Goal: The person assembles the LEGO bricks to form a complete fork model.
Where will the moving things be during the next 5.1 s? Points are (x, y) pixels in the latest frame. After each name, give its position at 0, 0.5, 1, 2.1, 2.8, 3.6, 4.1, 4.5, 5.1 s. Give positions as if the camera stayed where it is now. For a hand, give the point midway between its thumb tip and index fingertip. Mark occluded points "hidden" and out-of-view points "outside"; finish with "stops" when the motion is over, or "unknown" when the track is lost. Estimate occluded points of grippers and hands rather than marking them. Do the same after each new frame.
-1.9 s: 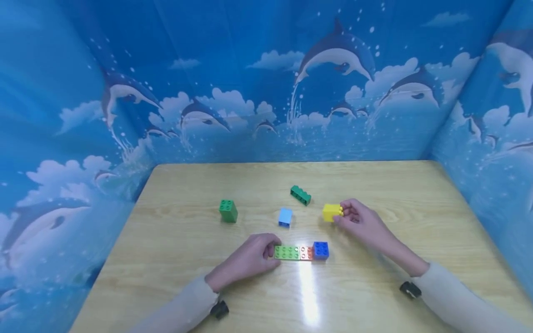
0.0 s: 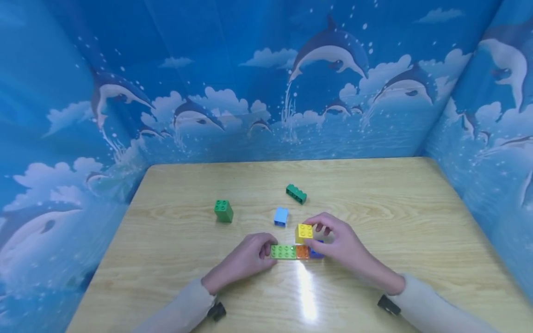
yellow square brick: (304, 233) (298, 246) (298, 247) (297, 249) (297, 248) stops
left hand: (276, 254) (277, 254) (277, 254) (277, 254) (278, 251) (275, 216) (282, 212) (281, 217) (276, 221)
right hand: (303, 234) (298, 246) (297, 248) (297, 251) (297, 249) (297, 245) stops

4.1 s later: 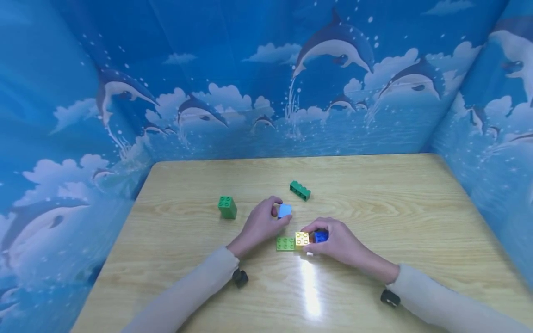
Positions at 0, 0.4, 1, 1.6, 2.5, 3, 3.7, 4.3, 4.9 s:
light blue square brick: (285, 212) (282, 213) (278, 219) (275, 220) (281, 232) (281, 239) stops
left hand: (286, 209) (284, 214) (280, 218) (274, 220) (279, 232) (279, 240) (280, 242) (280, 244) (280, 236)

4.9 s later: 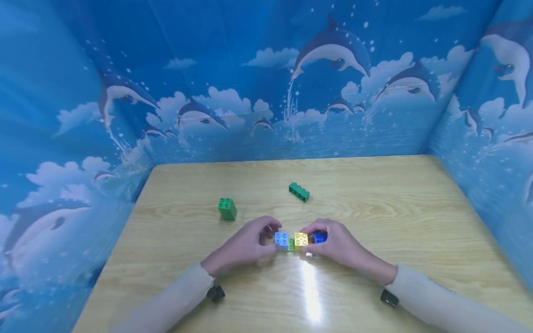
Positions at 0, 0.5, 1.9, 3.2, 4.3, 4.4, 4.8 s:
dark green long brick: (299, 191) (299, 191) (301, 193) (295, 195) (296, 208) stops
left hand: (279, 237) (280, 203) (297, 183) (292, 193) (290, 210) stops

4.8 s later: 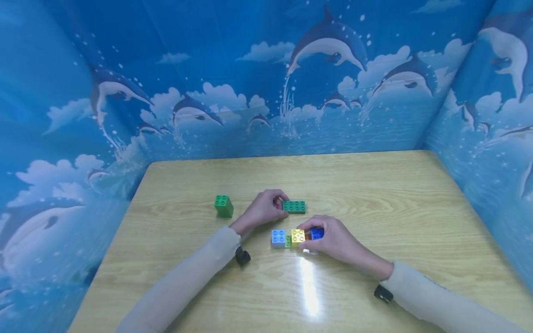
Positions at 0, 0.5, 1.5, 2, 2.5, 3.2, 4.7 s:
yellow square brick: (298, 237) (298, 237) (298, 237) (299, 238) (297, 227) (295, 211) (294, 201)
light blue square brick: (278, 238) (278, 238) (278, 238) (279, 238) (277, 227) (276, 211) (276, 201)
lime and orange plate assembly with dark blue brick: (298, 241) (298, 242) (298, 242) (299, 242) (297, 235) (295, 217) (294, 206)
left hand: (289, 209) (287, 210) (280, 236) (280, 243) (278, 228) (276, 211) (278, 200)
right hand: (298, 239) (297, 239) (308, 235) (316, 239) (315, 227) (313, 211) (310, 199)

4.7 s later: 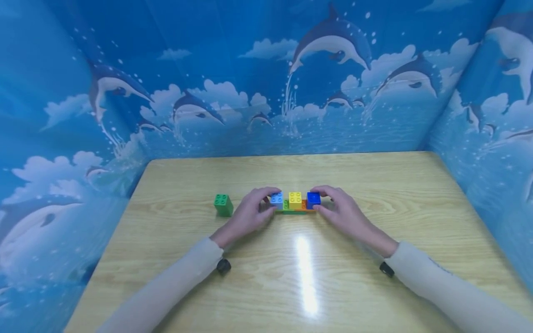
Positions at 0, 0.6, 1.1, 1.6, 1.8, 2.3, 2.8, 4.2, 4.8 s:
left hand: (279, 200) (291, 197) (292, 200) (292, 200) (291, 201) (292, 200) (290, 200) (268, 216) (243, 231)
right hand: (312, 199) (300, 196) (297, 197) (297, 199) stops

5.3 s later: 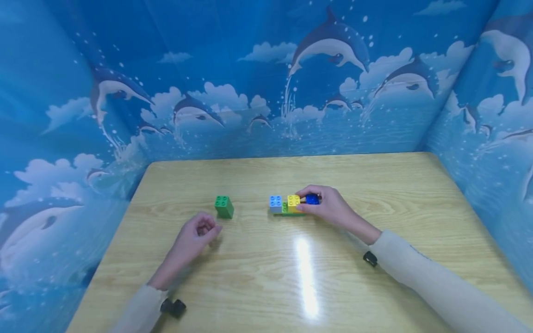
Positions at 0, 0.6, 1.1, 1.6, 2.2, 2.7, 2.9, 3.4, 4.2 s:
tall green brick: (224, 207) (224, 207) (223, 207) (225, 207) (232, 213) (241, 216) (246, 218) (263, 224) (293, 233)
left hand: (218, 227) (216, 207) (221, 205) (223, 209) (230, 215) (237, 218) (243, 220) (260, 227) (290, 233)

